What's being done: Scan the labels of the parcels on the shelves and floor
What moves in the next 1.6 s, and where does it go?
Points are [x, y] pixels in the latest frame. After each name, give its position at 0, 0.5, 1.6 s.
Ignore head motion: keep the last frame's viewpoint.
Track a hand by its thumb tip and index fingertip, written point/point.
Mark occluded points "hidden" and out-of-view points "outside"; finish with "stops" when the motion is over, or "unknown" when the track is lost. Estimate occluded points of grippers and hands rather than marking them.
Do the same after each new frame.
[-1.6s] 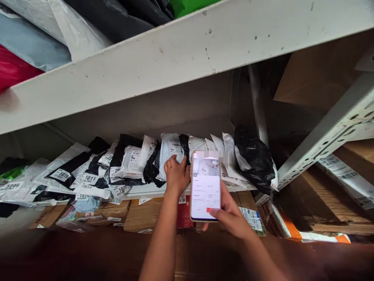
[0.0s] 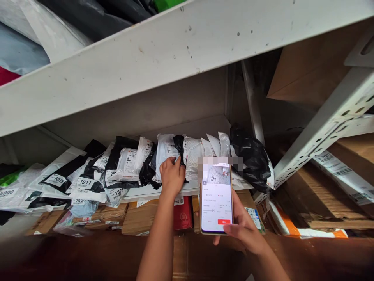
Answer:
small black parcel with white label: [179, 148] [179, 148] [173, 152]
left hand: [181, 164]/[181, 156] [164, 157]/[163, 152] [181, 163]/[186, 163]
right hand: [224, 226]/[222, 181] [229, 234]/[223, 183] [221, 229]/[216, 181]

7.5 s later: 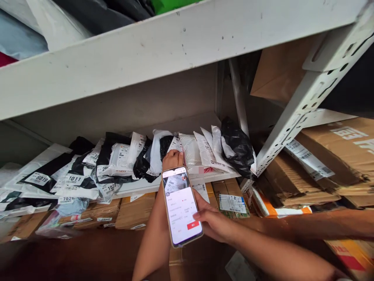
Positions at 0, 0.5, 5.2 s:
left hand: [181, 153]/[181, 154] [182, 154]/[182, 155] [182, 162]/[183, 163]

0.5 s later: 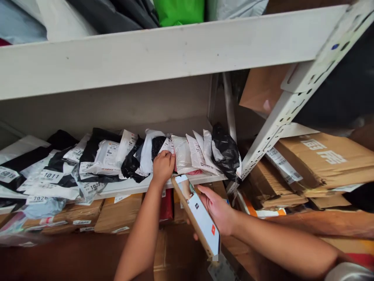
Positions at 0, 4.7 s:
left hand: [173, 155]/[173, 156] [173, 163]/[173, 164]

